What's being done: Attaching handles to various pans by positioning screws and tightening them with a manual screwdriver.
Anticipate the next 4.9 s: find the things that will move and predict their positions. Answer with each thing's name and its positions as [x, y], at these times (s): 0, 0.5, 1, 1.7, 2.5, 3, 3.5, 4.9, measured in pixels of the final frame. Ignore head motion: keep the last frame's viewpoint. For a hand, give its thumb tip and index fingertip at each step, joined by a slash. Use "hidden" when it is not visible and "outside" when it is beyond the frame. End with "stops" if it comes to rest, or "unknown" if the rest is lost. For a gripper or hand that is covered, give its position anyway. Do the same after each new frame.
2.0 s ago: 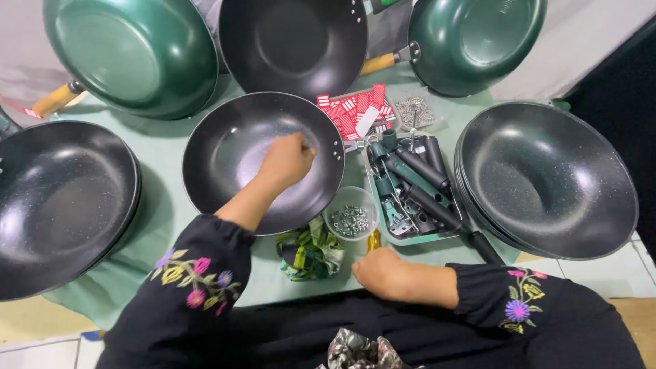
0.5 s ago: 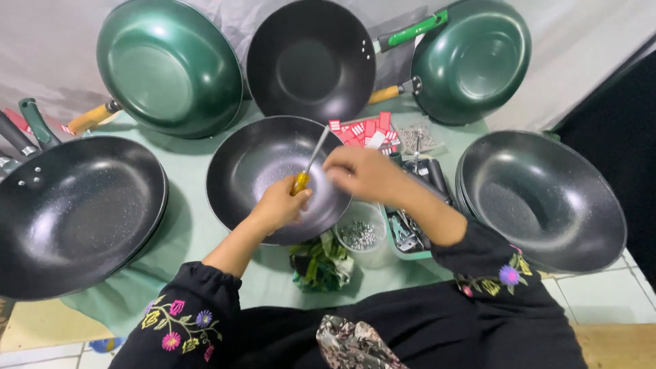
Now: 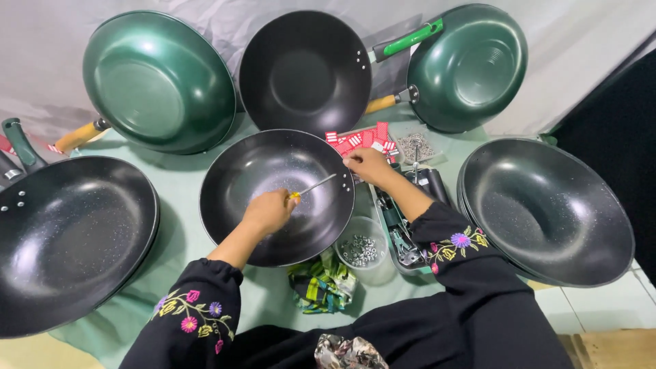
yellow-handled screwdriver: [304, 191] [311, 183] stops
left hand: [296, 202]/[287, 201] [302, 191]/[293, 188] [303, 190]/[294, 188] [302, 190]/[294, 187] [303, 191]/[295, 187] [300, 189]/[295, 180] [297, 192]/[291, 180] [294, 188]/[287, 178]

